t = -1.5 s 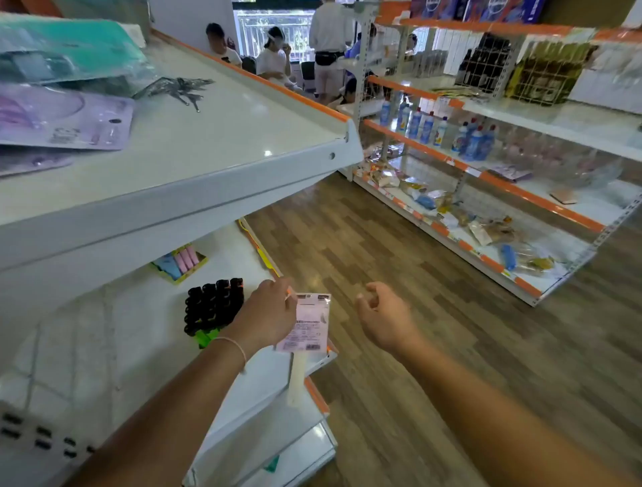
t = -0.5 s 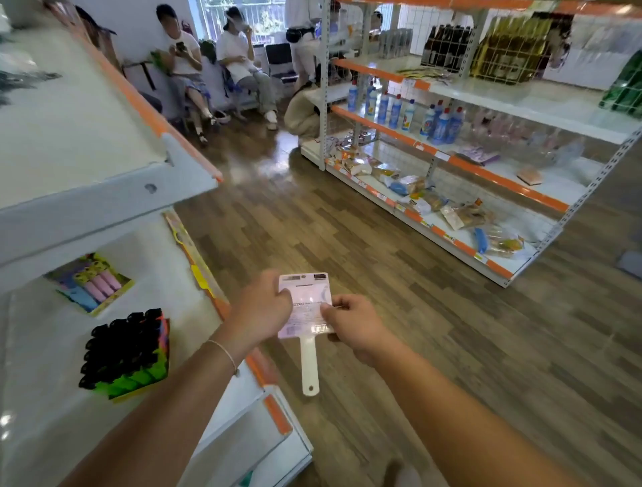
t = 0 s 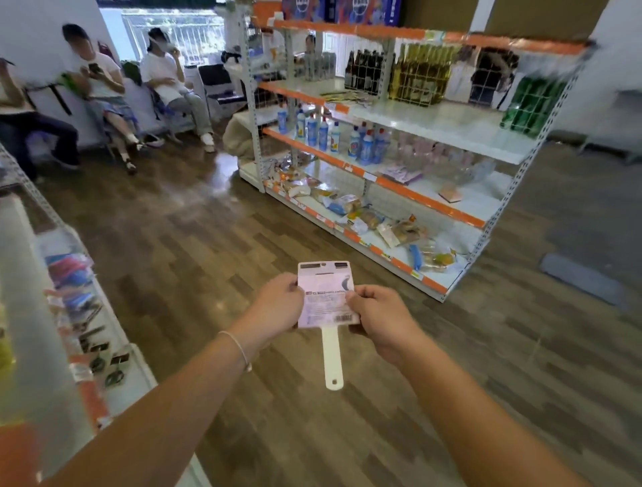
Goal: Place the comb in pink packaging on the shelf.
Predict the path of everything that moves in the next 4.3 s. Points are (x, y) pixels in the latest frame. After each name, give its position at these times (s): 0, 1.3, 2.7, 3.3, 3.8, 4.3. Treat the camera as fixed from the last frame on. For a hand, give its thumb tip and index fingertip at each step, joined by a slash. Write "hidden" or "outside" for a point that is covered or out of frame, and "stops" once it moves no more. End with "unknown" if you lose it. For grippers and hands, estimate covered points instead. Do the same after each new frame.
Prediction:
cream comb in pink packaging: (328, 309) (351, 155) (340, 102) (326, 100) (327, 88) (324, 91)
left hand: (298, 289)/(313, 292) (340, 141)/(342, 138) (301, 105)/(302, 107) (296, 100)/(296, 102) (299, 87)/(299, 88) (304, 90)/(304, 92)
right hand: (348, 293)/(340, 306) (364, 149)/(359, 149) (346, 102)/(343, 103) (331, 100)/(328, 100) (331, 88)/(330, 86) (328, 89)/(327, 89)

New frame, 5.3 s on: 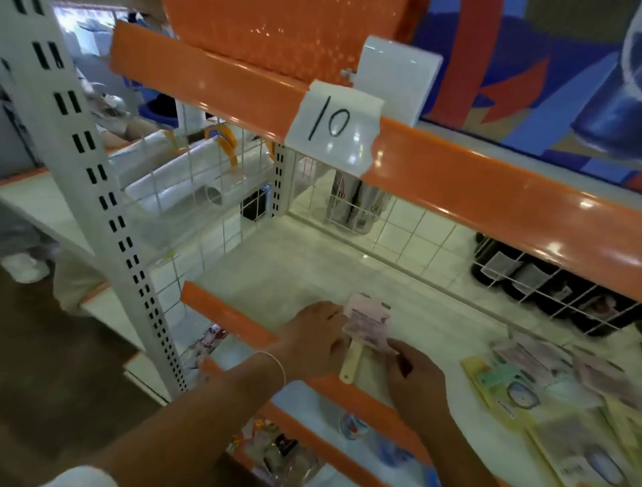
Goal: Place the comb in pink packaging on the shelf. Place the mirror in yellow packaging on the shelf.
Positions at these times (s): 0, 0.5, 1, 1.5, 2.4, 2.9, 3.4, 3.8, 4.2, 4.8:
cream comb in pink packaging: (363, 331) (326, 299) (322, 316) stops
green comb in pink packaging: (517, 362) (517, 362) (517, 362) (517, 362) (367, 302) (324, 298) stops
cream comb in pink packaging: (605, 384) (605, 384) (605, 384) (605, 384) (605, 384) (605, 384) (605, 384) (605, 384) (598, 401) (452, 351)
left hand: (343, 336)/(338, 332) (327, 333)/(327, 296) (390, 347)/(391, 315) (504, 376)/(482, 369) (383, 326)/(366, 330) (394, 342)/(385, 338) (516, 423)/(504, 406) (533, 442)/(525, 417) (494, 417)/(483, 396) (382, 363)/(379, 364)
right hand: (389, 355)/(386, 343) (418, 363)/(413, 357) (476, 383)/(471, 371) (542, 452)/(537, 443) (528, 448)/(519, 451) (532, 450)/(521, 452) (626, 460)/(631, 461) (629, 430)/(618, 432) (624, 460)/(612, 461) (480, 407)/(471, 406)

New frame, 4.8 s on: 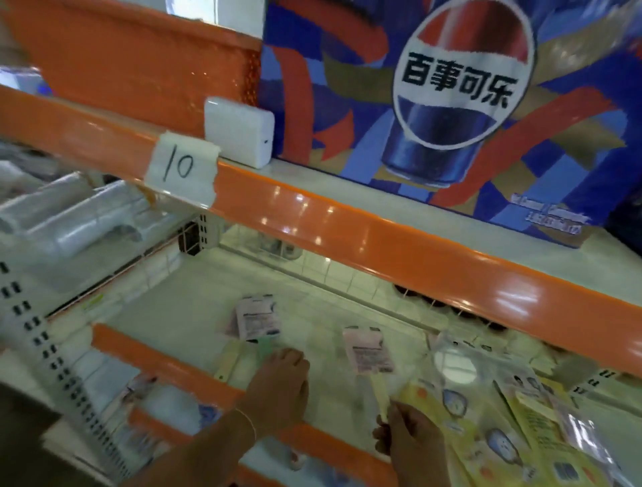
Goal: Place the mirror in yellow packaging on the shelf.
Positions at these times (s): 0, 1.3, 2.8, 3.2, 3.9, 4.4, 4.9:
cream comb in pink packaging: (370, 359) (279, 338) stops
cream comb in pink packaging: (582, 430) (582, 430) (582, 430) (582, 430) (524, 408) (505, 394) (359, 358)
left hand: (302, 381)/(302, 382) (267, 355)/(269, 357) (471, 439)/(469, 418) (469, 435)/(467, 414) (460, 425)/(461, 407) (431, 398)/(434, 397) (340, 350)/(343, 359)
right hand: (390, 408)/(380, 408) (282, 387)/(266, 360) (524, 403)/(526, 395) (538, 406)/(550, 389) (518, 438)/(535, 437) (492, 423)/(493, 422) (364, 397)/(367, 388)

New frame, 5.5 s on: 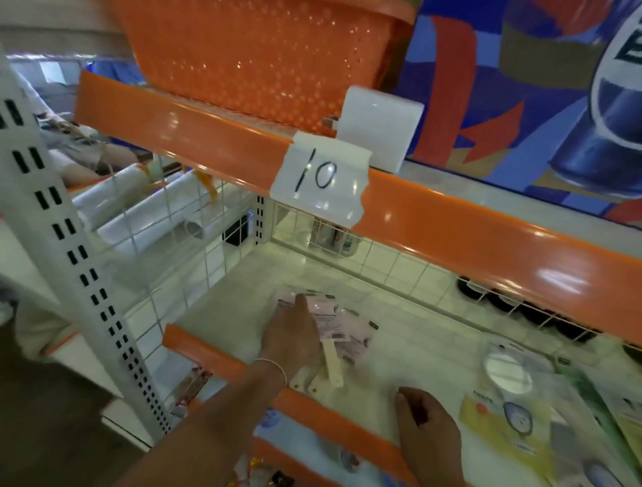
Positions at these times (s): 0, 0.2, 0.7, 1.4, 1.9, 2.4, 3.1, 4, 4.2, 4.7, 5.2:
blue comb in pink packaging: outside outside outside outside outside outside outside outside outside outside (590, 435)
blue mirror in yellow packaging: (513, 402) (513, 402) (513, 402) (530, 416) (636, 478) outside outside outside stops
left hand: (310, 316)/(302, 302) (321, 321)/(317, 295) (440, 415)/(438, 394) (538, 426)/(520, 407) outside outside outside outside outside outside (548, 397)/(547, 391)
right hand: (395, 398)/(396, 394) (393, 401)/(393, 397) (512, 426)/(513, 411) (604, 459)/(590, 431) outside outside outside outside outside outside (620, 479)/(631, 478)

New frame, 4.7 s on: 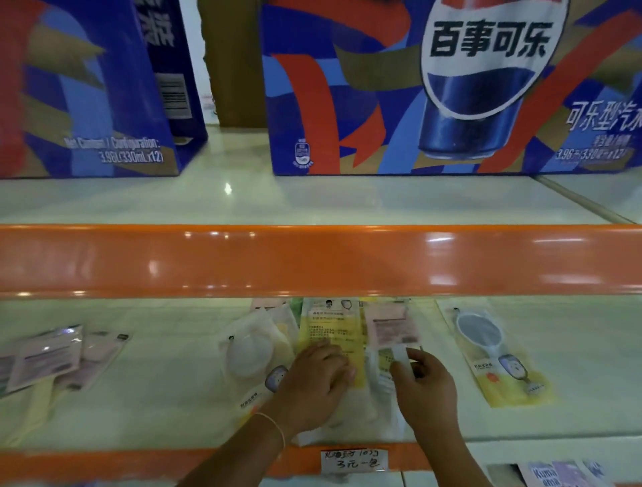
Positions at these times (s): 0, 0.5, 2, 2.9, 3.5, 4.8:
blue comb in pink packaging: (392, 335) (281, 349) (46, 371) stops
pink mirror in yellow packaging: (259, 367) (259, 367) (259, 367) (268, 367) (356, 367) (479, 359)
left hand: (354, 366)/(351, 364) (248, 332)/(249, 327) (114, 342)/(127, 331) (235, 368)/(233, 370) (328, 335)/(335, 341) (366, 345)/(362, 327)
right hand: (396, 363)/(398, 354) (273, 376)/(287, 371) (147, 377)/(148, 365) (266, 368)/(288, 334) (355, 379)/(365, 350) (403, 356)/(411, 341)

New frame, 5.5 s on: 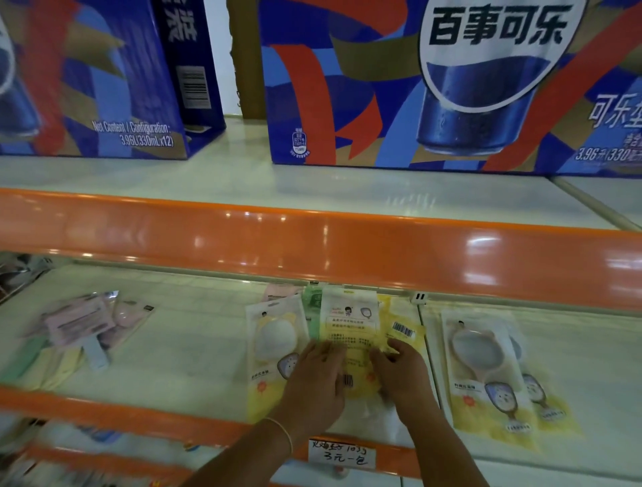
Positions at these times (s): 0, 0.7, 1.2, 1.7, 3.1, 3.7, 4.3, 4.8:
peach mirror in yellow packaging: (350, 339) (366, 345) (363, 363) (416, 367) (480, 371) (480, 371) (480, 371) hidden
yellow mirror in yellow packaging: (278, 353) (278, 353) (278, 353) (278, 353) (289, 354) (298, 372) (380, 396) (487, 374)
left hand: (339, 367)/(346, 341) (371, 309)/(375, 327) (344, 326)/(350, 325) (349, 338)/(353, 331) (258, 354)/(259, 354) (248, 346)/(245, 326) (344, 343)/(338, 364) (409, 362)/(411, 352)
right hand: (372, 348)/(384, 337) (387, 369)/(368, 349) (377, 364)/(379, 359) (422, 370)/(425, 369) (291, 352)/(311, 326) (280, 370)/(282, 347) (390, 393)/(394, 379) (513, 373)/(514, 362)

